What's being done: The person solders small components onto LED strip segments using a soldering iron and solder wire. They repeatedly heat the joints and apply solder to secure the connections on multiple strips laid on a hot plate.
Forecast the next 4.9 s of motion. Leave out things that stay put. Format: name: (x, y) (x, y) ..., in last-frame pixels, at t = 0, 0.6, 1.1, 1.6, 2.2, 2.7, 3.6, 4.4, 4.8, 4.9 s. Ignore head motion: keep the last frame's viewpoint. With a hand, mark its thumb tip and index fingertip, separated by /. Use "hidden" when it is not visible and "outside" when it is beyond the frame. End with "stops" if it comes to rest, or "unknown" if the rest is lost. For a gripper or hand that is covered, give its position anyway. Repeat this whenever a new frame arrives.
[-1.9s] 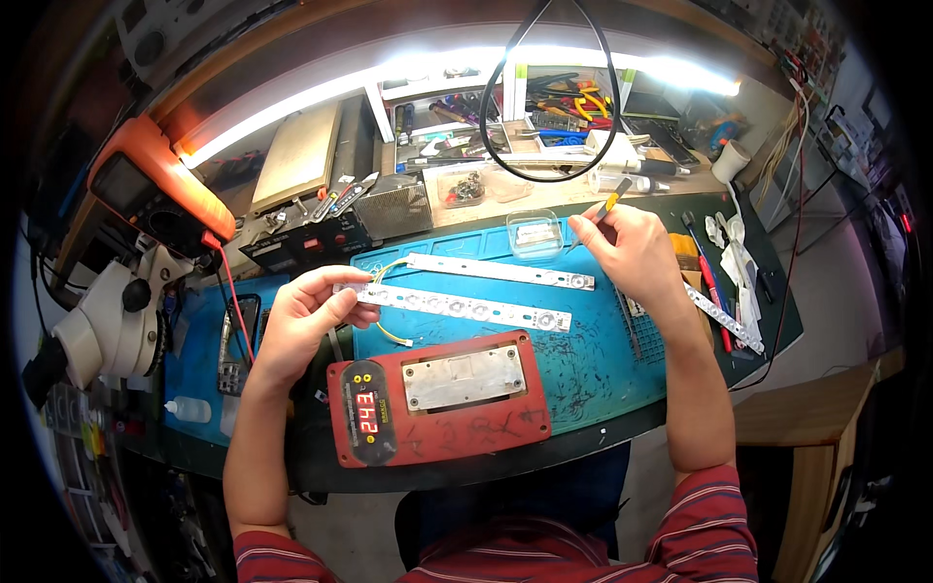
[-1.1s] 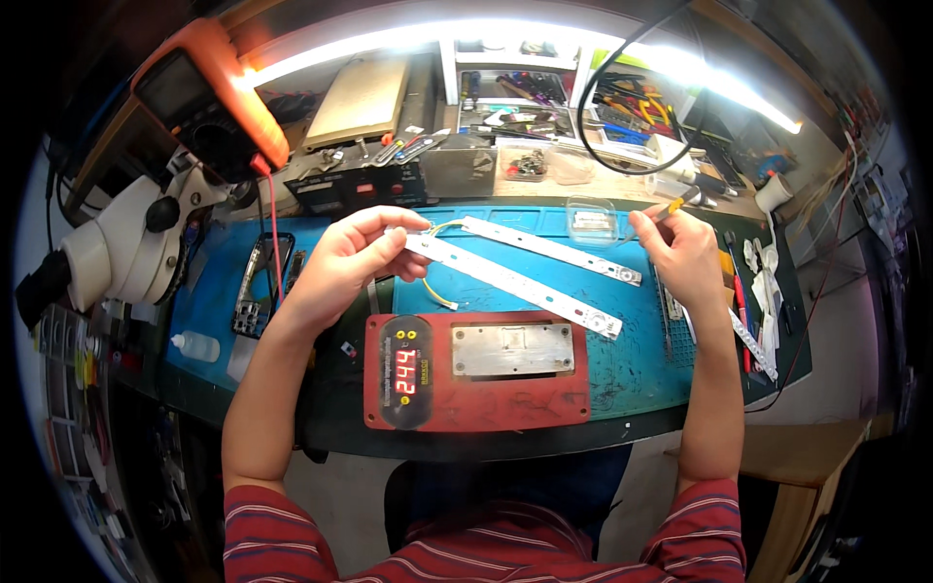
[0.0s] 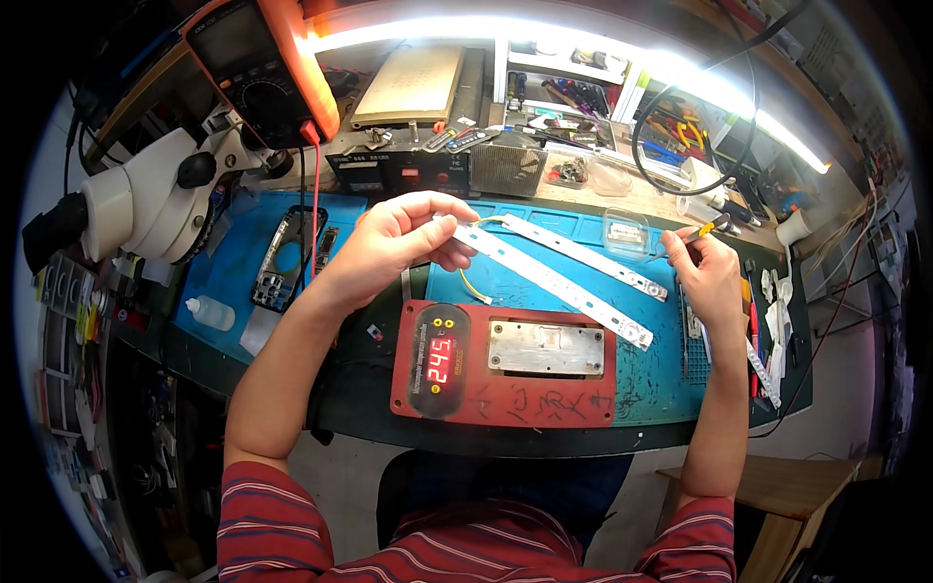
metal tweezers with yellow band: (690, 238) (689, 238) (723, 264) (720, 270) (719, 263) stops
right hand: (668, 236)/(675, 244) (668, 236)/(674, 243) (709, 254)/(688, 257) (704, 253)/(690, 252) (700, 245)/(688, 248) (693, 243)/(685, 245) (688, 244)/(682, 244) stops

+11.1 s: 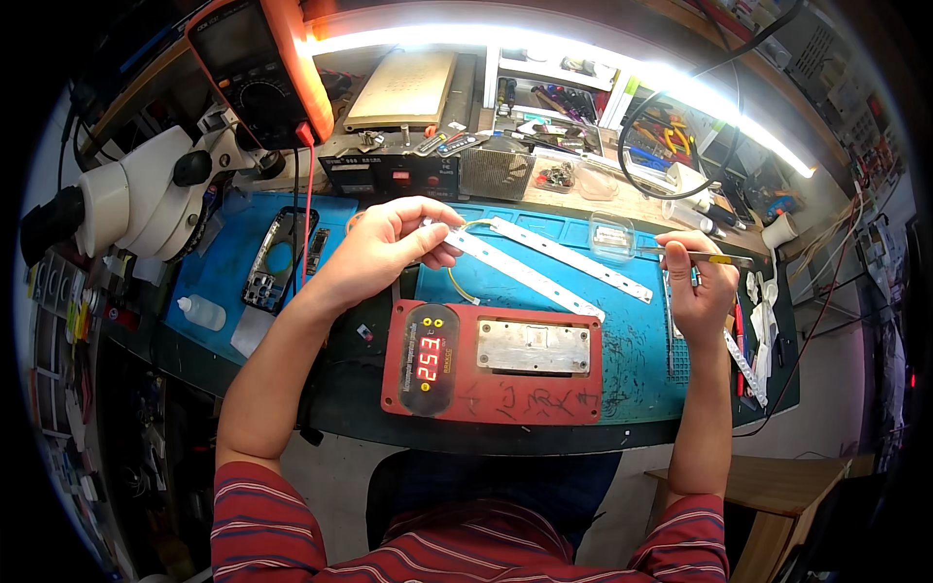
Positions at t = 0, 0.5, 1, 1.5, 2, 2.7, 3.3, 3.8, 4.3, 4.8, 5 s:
white LED strip: (518, 273) (519, 271) (522, 273) (519, 273) (531, 254) (529, 300) (523, 300) stops
metal tweezers with yellow band: (694, 255) (694, 255) (694, 253) (698, 250) (698, 242) (679, 333) (662, 332) (659, 336) stops
left hand: (446, 227)/(461, 225) (446, 226)/(460, 224) (442, 227)/(456, 223) (437, 225)/(451, 219) (430, 208)/(447, 200) (437, 237)/(453, 235) (439, 238)/(453, 237) unknown
right hand: (668, 242)/(664, 241) (669, 241)/(665, 240) (667, 241)/(664, 242) (667, 239)/(667, 239) (674, 236)/(664, 231) (646, 329)/(639, 320) (624, 330)/(623, 326) (618, 334)/(621, 329) stops

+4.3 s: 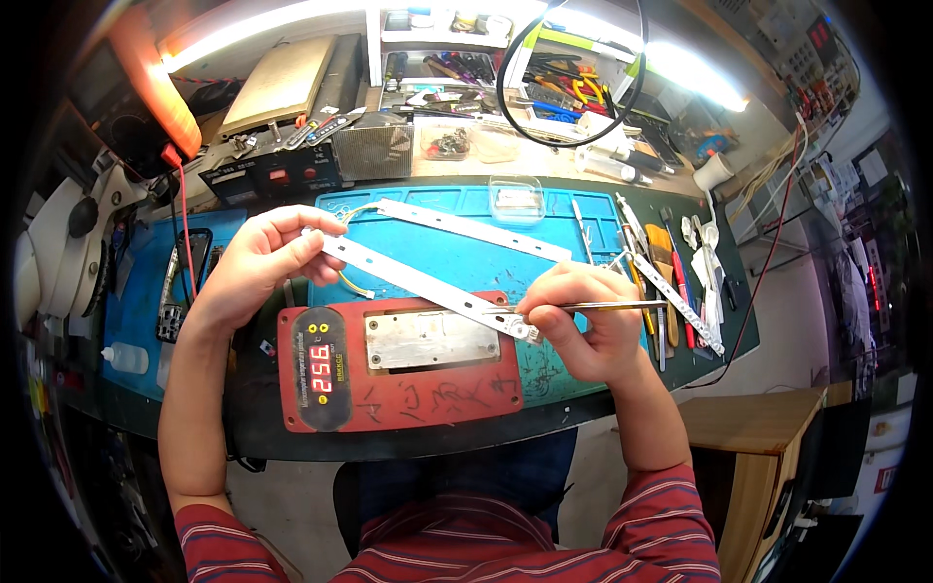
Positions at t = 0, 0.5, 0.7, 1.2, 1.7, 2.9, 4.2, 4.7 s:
left hand: (319, 234)/(340, 232) (320, 232)/(343, 224) (320, 229)/(343, 218) (312, 207)/(342, 203) (312, 200)/(342, 214) (322, 209)/(347, 218) (330, 223)/(347, 220) (330, 227)/(346, 223)

